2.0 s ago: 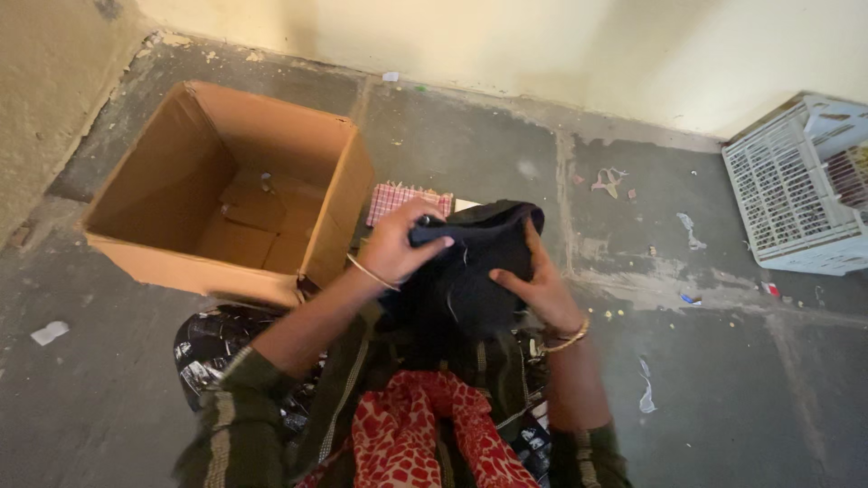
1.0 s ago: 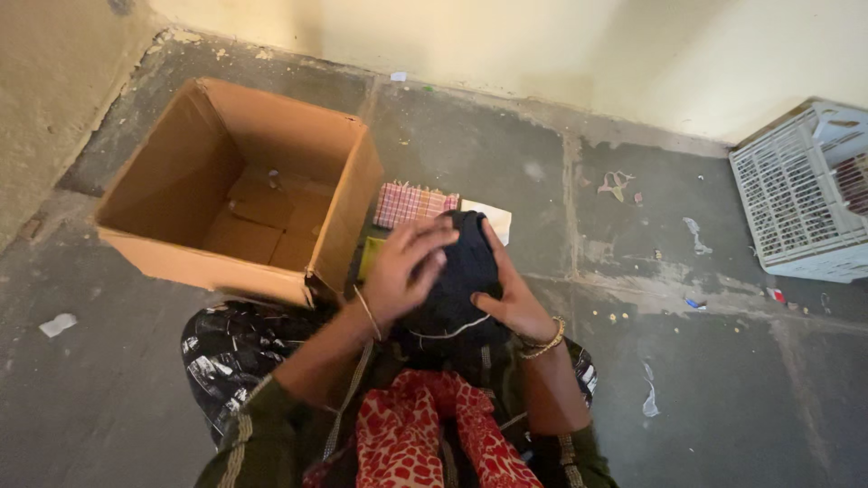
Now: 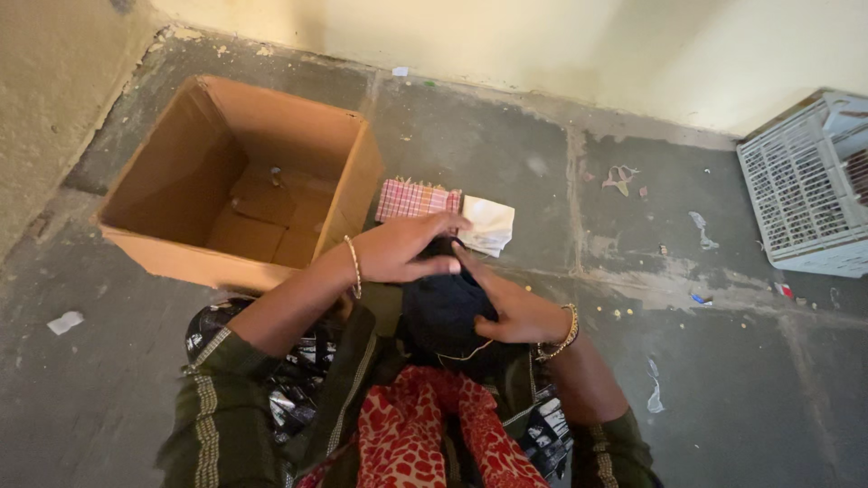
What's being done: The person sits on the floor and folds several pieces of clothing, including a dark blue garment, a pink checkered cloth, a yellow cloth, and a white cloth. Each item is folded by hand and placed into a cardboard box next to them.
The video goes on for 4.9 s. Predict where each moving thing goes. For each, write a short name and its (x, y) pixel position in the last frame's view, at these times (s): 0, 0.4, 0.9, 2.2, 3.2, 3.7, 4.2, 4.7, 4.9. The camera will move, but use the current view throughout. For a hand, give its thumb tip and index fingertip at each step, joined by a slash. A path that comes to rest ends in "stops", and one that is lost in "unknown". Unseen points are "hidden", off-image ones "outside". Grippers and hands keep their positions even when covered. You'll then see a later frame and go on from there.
dark blue shorts: (446, 301) (443, 269) (448, 274) (410, 239) (468, 272) (456, 264) (476, 268) stops
left hand: (455, 266)/(463, 229) (438, 208)/(433, 206) (452, 267)/(452, 203) (368, 174)/(351, 156) (393, 274)/(379, 251) (396, 260)/(380, 241) (392, 250)/(389, 232) (394, 246)/(400, 223) (407, 232)/(414, 215)
right hand: (478, 323)/(460, 247) (478, 299)/(519, 216) (480, 277)/(492, 253) (519, 314)/(518, 305) (536, 271)/(543, 250) (482, 235)/(473, 221) (520, 261)/(516, 253) (493, 292)/(493, 279) (457, 288)/(453, 274)

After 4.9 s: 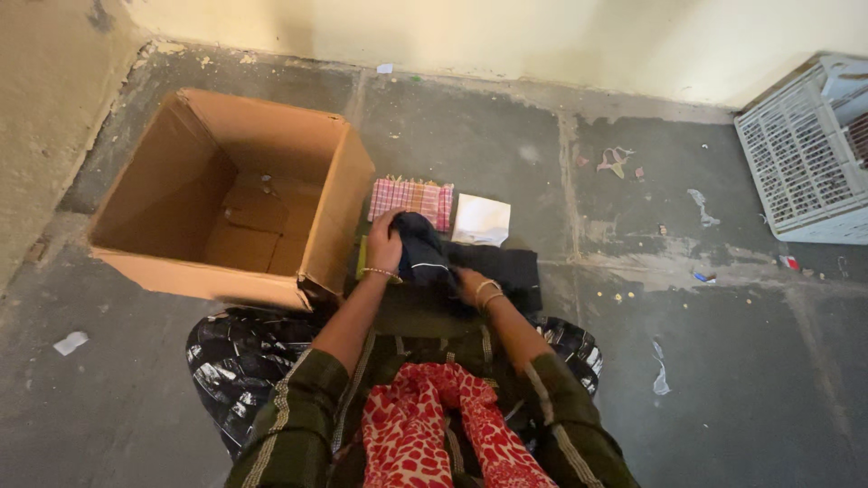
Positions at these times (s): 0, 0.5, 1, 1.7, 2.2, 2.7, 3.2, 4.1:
dark blue shorts: (452, 264) (492, 274) (502, 270) (483, 272) (472, 278) stops
left hand: (395, 226)/(400, 209) (493, 262)/(493, 229) (470, 312)/(474, 284) (437, 285)/(440, 272) (493, 459)/(522, 460) outside/(553, 473) (522, 476)/(524, 476) outside/(559, 481)
right hand: (450, 279)/(445, 265) (522, 240)/(497, 243) (541, 249)/(568, 242) (502, 278)/(526, 260) (520, 265)/(535, 248) (520, 262)/(528, 246) (522, 263)/(529, 245) (526, 256)/(534, 237)

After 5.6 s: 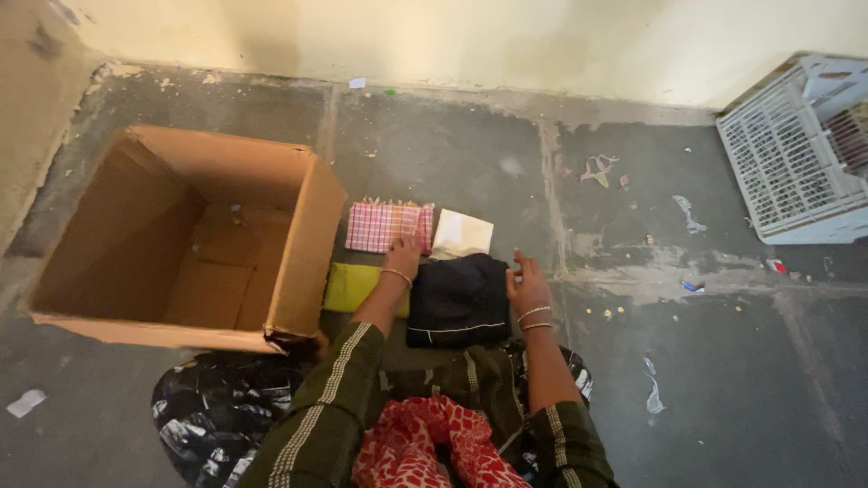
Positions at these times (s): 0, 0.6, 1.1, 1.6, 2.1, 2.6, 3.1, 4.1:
pink checkered cloth: (389, 226) (390, 225) (398, 295) (377, 390) (390, 342) (400, 433) (274, 333) (152, 223)
left hand: (419, 245)/(416, 237) (388, 219)/(383, 218) (409, 266)/(402, 247) (409, 301)/(410, 272) (343, 295)/(352, 274) (432, 337)/(441, 297) (328, 309)/(320, 270) (203, 236)/(176, 209)
right hand: (509, 272)/(516, 253) (502, 267)/(507, 249) (433, 266)/(452, 229) (446, 301)/(446, 274) (523, 254)/(509, 257) (488, 325)/(486, 256) (441, 307)/(451, 296) (428, 328)/(429, 313)

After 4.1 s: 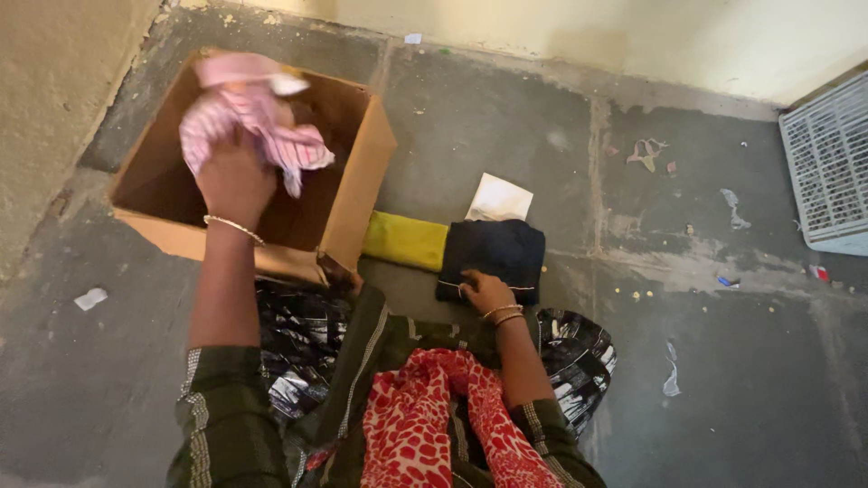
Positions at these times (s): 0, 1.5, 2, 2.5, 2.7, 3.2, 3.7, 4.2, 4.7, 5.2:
pink checkered cloth: (255, 119) (308, 179) stops
yellow cloth: (406, 240) (460, 261) (452, 251) (475, 268) (461, 283) (262, 113) (276, 182) stops
white cloth: (499, 199) (499, 199) (499, 199) (499, 199) (499, 199) (499, 199) (499, 199) (499, 199) (495, 184) (476, 231)
left hand: (271, 162)/(248, 133) (457, 264)/(455, 258) (457, 256)/(452, 250) (444, 231)/(442, 217) (437, 287)/(451, 261) (190, 134)/(171, 108) (368, 174)/(352, 144) (490, 224)/(491, 215) (468, 165)/(473, 162) (462, 213)/(461, 208)
right hand: (463, 287)/(466, 273) (472, 264)/(471, 257) (481, 258)/(484, 252) (531, 248)/(529, 251) (524, 262)/(530, 258) (550, 247)/(548, 243) (501, 258)/(518, 236) (482, 276)/(499, 241) (479, 280)/(496, 250) (507, 231)/(521, 214)

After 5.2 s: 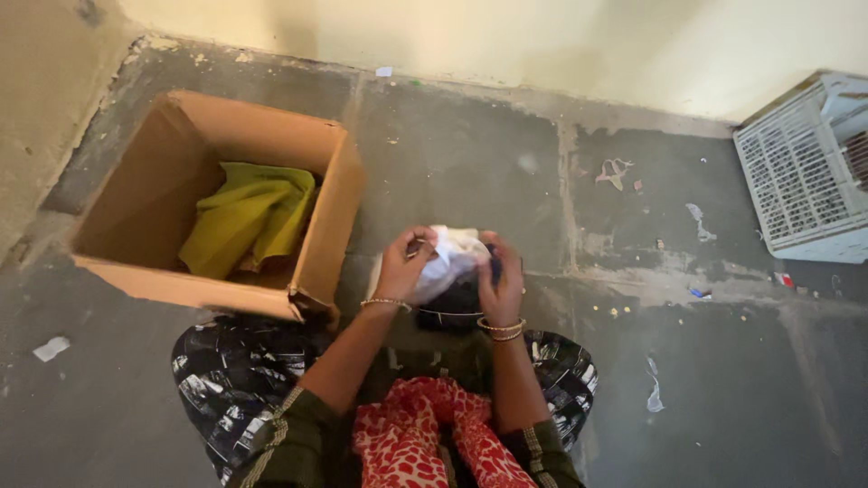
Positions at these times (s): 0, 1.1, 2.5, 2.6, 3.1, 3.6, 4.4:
white cloth: (445, 260) (425, 319) (446, 285) (451, 285) (443, 274) (434, 275) (436, 293)
left hand: (433, 242)/(432, 237) (430, 294)/(426, 283) (392, 259)/(401, 259) (380, 252)/(389, 254) (265, 223)/(273, 223) (404, 262)/(411, 263) (402, 264)/(413, 272)
right hand: (477, 258)/(489, 241) (444, 288)/(441, 285) (508, 269)/(503, 267) (530, 268)/(528, 261) (643, 253)/(643, 260) (436, 294)/(447, 270) (457, 287)/(456, 287)

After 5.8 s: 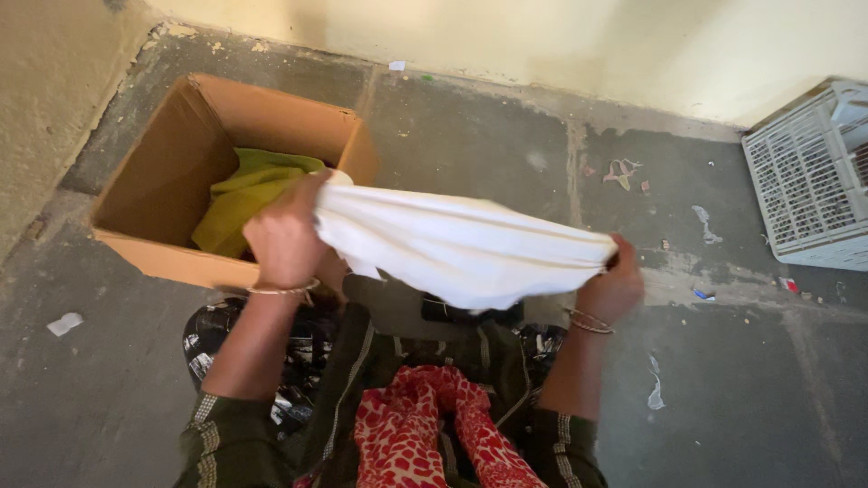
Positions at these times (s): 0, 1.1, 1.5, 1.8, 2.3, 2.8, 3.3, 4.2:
dark blue shorts: (471, 312) (471, 312) (460, 282) (453, 291) (443, 284) (366, 207) (185, 150) (222, 151)
white cloth: (461, 248) (182, 156) (237, 243) stops
left hand: (324, 189)/(326, 169) (262, 193)/(213, 170) (330, 216)/(323, 190) (467, 311)/(457, 261) (410, 243)/(401, 232) (329, 140)/(322, 112) (259, 129)/(251, 112) (299, 226)/(303, 212)
right hand: (600, 246)/(612, 237) (506, 283)/(527, 273) (501, 282)/(527, 272) (489, 263)/(498, 260) (477, 275)/(474, 254) (525, 264)/(539, 244) stops

